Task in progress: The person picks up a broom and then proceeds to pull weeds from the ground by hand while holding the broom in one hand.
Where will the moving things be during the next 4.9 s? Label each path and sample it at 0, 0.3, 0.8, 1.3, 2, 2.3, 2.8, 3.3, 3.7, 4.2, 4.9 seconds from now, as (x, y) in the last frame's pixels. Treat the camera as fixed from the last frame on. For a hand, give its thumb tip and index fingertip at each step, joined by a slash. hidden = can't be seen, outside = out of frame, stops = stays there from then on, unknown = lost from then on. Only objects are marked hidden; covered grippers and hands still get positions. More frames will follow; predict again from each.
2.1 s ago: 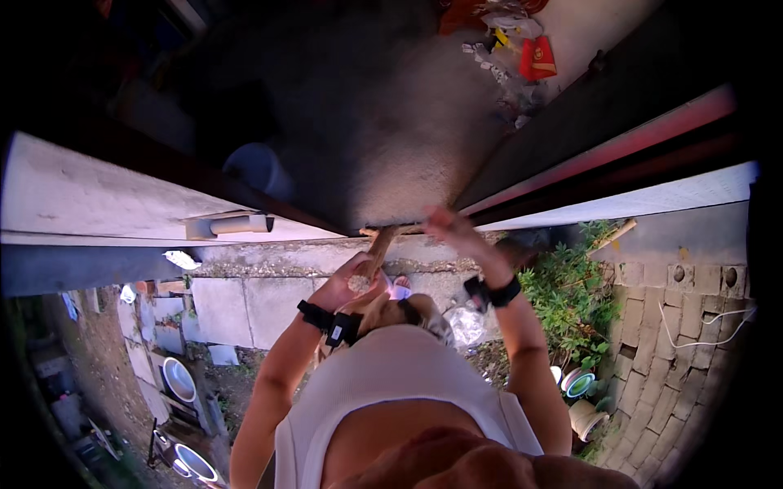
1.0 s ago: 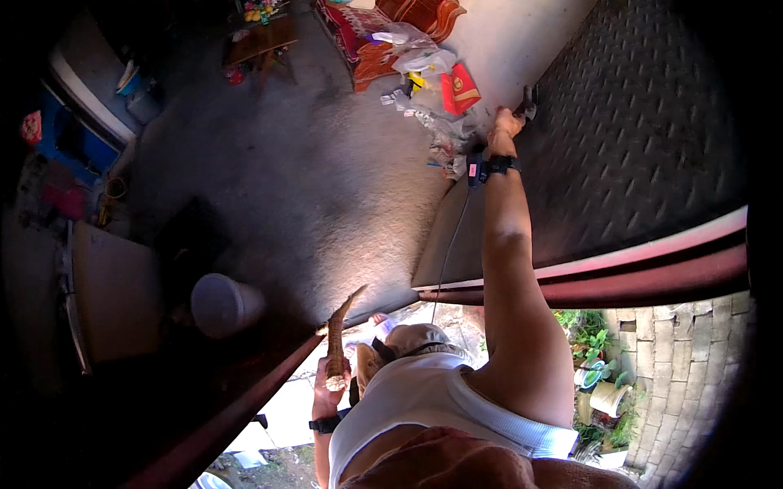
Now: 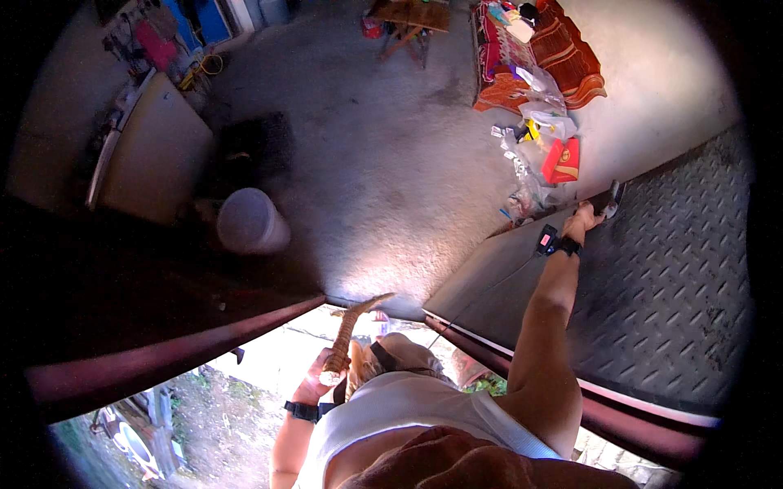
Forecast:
straw broom: (346, 328) (337, 354) (328, 441) outside outside outside outside outside (303, 440) (280, 448) (254, 447)
gray metal door leaf: (612, 281) (593, 266) (577, 227) (593, 229) (571, 261) (550, 279) (538, 276) (452, 290) stops
left hand: (328, 352)/(341, 352) (317, 377)/(335, 380) (329, 453)/(345, 450) outside outside outside outside outside (333, 474)/(337, 474) (321, 487)/(327, 487) (290, 476)/(294, 475)
right hand: (591, 199)/(605, 207) (563, 191)/(579, 190) (560, 162)/(562, 155) (565, 327)/(550, 278) outside/(441, 487) outside outside outside (324, 447)/(328, 446) (311, 458)/(314, 456) (279, 456)/(279, 447)

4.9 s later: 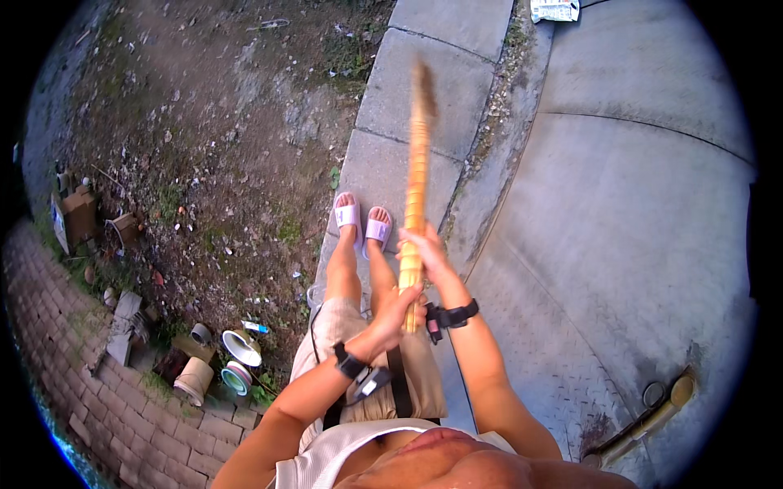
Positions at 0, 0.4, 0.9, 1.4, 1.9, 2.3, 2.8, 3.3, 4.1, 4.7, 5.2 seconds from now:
straw broom: (417, 183) (384, 149) (467, 97) (403, 49) (474, 44) (483, 38) (389, 24) (412, 34) (316, 82) (370, 33) (327, 23)
left hand: (420, 286)/(422, 291) (368, 221)/(374, 229) (438, 158)/(444, 168) (451, 133)/(450, 140) (478, 88)/(483, 97) (511, 107)/(515, 120) (468, 98)/(476, 109) (428, 95)/(436, 103) (357, 136)/(368, 144) (376, 70)/(388, 77) (337, 61)/(345, 66)
right hand: (404, 230)/(409, 222) (361, 190)/(370, 186) (436, 134)/(447, 133) (402, 104)/(399, 93) (455, 76)/(458, 75) (480, 84)/(484, 76) (415, 74)/(408, 65) (409, 86)/(414, 82) (334, 128)/(336, 121) (370, 71)/(378, 68) (329, 66)/(339, 59)

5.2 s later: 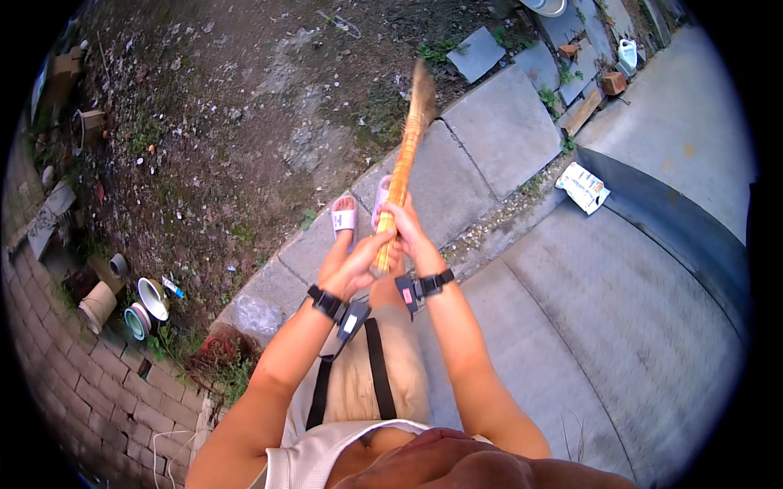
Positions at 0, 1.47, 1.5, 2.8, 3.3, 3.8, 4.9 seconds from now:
straw broom: (405, 159) (403, 120) (399, 119) (420, 101) (384, 99) (377, 132) (358, 161)
left hand: (390, 231)/(392, 237) (422, 179)/(426, 185) (426, 182)/(429, 188) (469, 182)/(473, 191) (431, 158)/(435, 163) (396, 187)/(402, 189) (392, 226)/(399, 228)
right hand: (377, 205)/(388, 190) (400, 157)/(405, 143) (401, 159)/(405, 144) (437, 155)/(445, 128) (398, 137)/(402, 114) (376, 169)/(381, 152) (369, 202)/(371, 198)

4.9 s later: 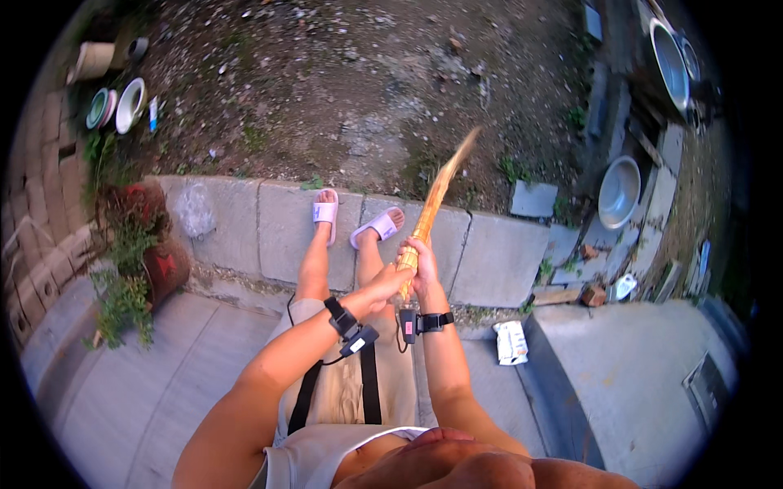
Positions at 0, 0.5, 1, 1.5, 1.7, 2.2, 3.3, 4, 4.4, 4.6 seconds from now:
straw broom: (432, 205) (300, 155) (214, 247) (205, 217) (193, 223) (220, 164) (249, 161) (305, 163) (284, 175) (254, 139)
left hand: (414, 271)/(413, 275) (340, 267)/(349, 267) (239, 249)/(262, 259) (227, 224)/(242, 222) (217, 233)/(230, 234) (237, 179)/(249, 182) (271, 181)/(281, 185) (328, 200)/(337, 208) (319, 198)/(328, 206) (281, 176)/(290, 181)
right hand: (408, 237)/(409, 234) (321, 256)/(321, 233) (244, 284)/(248, 285) (215, 264)/(224, 255) (208, 274)/(215, 267) (236, 224)/(243, 209) (255, 218)/(261, 212) (305, 246)/(316, 231) (302, 239)/(309, 229) (261, 232)/(275, 203)

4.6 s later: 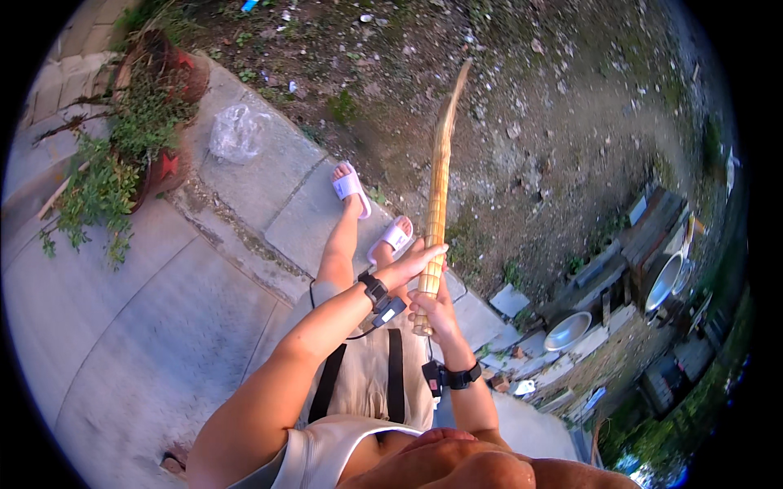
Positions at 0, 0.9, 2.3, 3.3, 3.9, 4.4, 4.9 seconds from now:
straw broom: (439, 189) (332, 66) (323, 85) (433, 60) (398, 67) (386, 72) (369, 65)
left hand: (445, 245)/(442, 249) (354, 117)/(357, 124) (369, 116)/(375, 123) (452, 99)/(449, 109) (421, 107)/(418, 116) (420, 106)/(420, 115) (410, 99)/(412, 107)
right hand: (416, 292)/(428, 265) (342, 152)/(360, 123) (383, 151)/(382, 133) (424, 132)/(434, 122) (405, 139)/(415, 125) (412, 135)/(416, 124) (410, 129)/(414, 116)

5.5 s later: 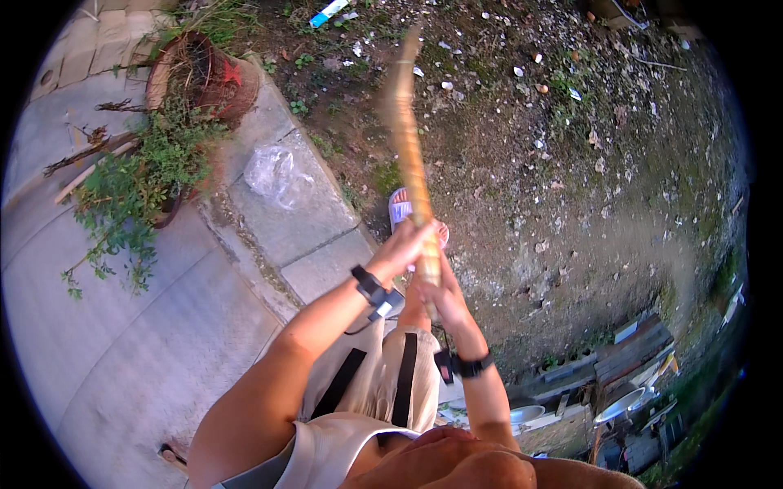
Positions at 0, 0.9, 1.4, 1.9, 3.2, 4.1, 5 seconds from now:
straw broom: (412, 165) (482, 165) (522, 162) (564, 182) (604, 136) (626, 201) (616, 211)
left hand: (435, 223)/(434, 227) (482, 227)/(474, 227) (530, 208)/(524, 209) (548, 238)/(543, 233) (595, 179)/(588, 174) (613, 242)/(604, 237) (609, 222)/(597, 221)
right hand: (419, 284)/(433, 244) (440, 276)/(469, 243) (524, 233)/(519, 219) (533, 274)/(546, 245) (598, 186)/(594, 176) (612, 251)/(611, 241) (562, 291)/(563, 281)

